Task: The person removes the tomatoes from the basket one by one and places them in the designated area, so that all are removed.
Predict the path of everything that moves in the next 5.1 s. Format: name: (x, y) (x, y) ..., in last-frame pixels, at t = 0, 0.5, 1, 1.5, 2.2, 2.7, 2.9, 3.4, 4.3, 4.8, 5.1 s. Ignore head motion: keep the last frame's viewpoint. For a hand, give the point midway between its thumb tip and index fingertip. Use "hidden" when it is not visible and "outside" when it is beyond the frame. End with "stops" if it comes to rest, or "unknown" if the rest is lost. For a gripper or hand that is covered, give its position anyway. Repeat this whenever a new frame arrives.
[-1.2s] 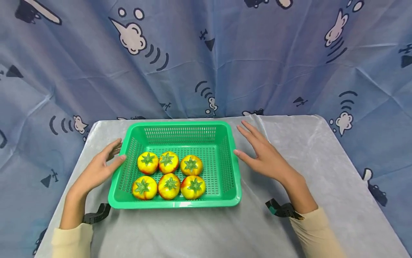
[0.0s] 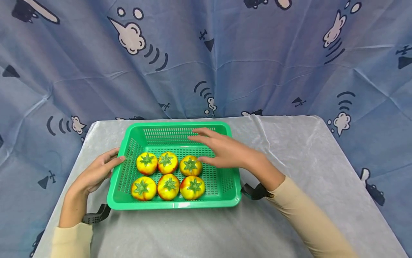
yellow-red tomato: (191, 166) (191, 166) (189, 166) (189, 166) (191, 163) (198, 150) (203, 146) (216, 137) (243, 134) (249, 135) (248, 137)
right hand: (200, 149) (193, 161) (192, 167) (195, 168) (195, 164) (202, 151) (206, 148) (221, 139) (250, 134) (254, 136) (254, 137)

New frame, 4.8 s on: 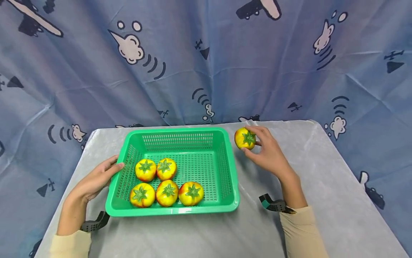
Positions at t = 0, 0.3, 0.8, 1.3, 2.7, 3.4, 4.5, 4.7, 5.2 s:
right hand: (251, 139) (250, 141) (250, 143) (252, 143) (252, 142) (247, 140) (206, 157) (201, 164) (190, 178)

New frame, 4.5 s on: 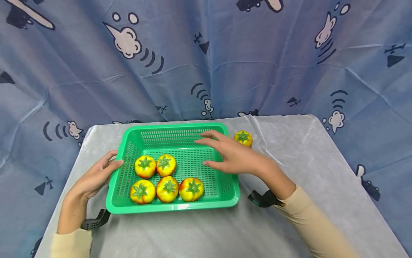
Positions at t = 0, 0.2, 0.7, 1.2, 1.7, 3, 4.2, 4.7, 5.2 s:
yellow-red tomato: (191, 189) (191, 189) (191, 189) (190, 187) (192, 187) (196, 169) (214, 149) (226, 144) (246, 141)
right hand: (206, 153) (201, 161) (191, 175) (193, 189) (199, 190) (199, 172) (220, 151) (232, 146) (252, 142)

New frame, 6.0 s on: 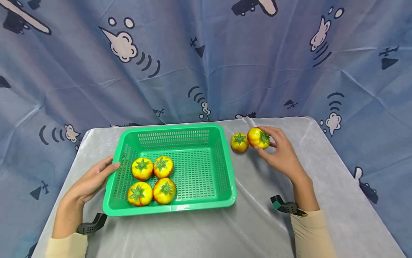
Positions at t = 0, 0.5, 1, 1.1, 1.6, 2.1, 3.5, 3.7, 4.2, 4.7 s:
yellow-red tomato: (259, 138) (264, 139) (269, 140) (270, 140) (270, 141) (268, 142) (258, 144) stops
right hand: (264, 138) (268, 138) (273, 139) (275, 139) (276, 141) (274, 141) (263, 142) (263, 142) (264, 142) (267, 140)

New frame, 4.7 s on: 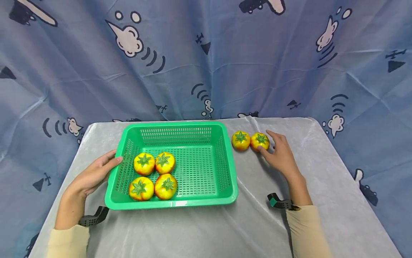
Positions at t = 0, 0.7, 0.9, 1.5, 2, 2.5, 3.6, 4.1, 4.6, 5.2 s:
right hand: (269, 140) (262, 138) (260, 138) (241, 140) (220, 145) (205, 149) (174, 170) (168, 189) (172, 193) (177, 194)

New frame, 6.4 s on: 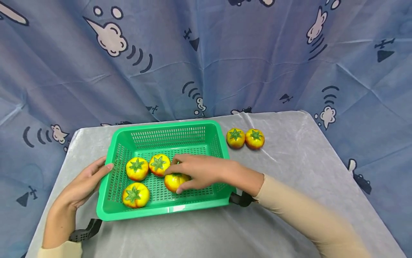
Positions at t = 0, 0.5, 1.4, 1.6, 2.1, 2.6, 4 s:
yellow-red tomato: (177, 181) (189, 164) (225, 143) (233, 141) (250, 136) (261, 133) (275, 140)
right hand: (178, 184) (192, 168) (229, 145) (238, 143) (255, 138) (265, 134) (280, 139)

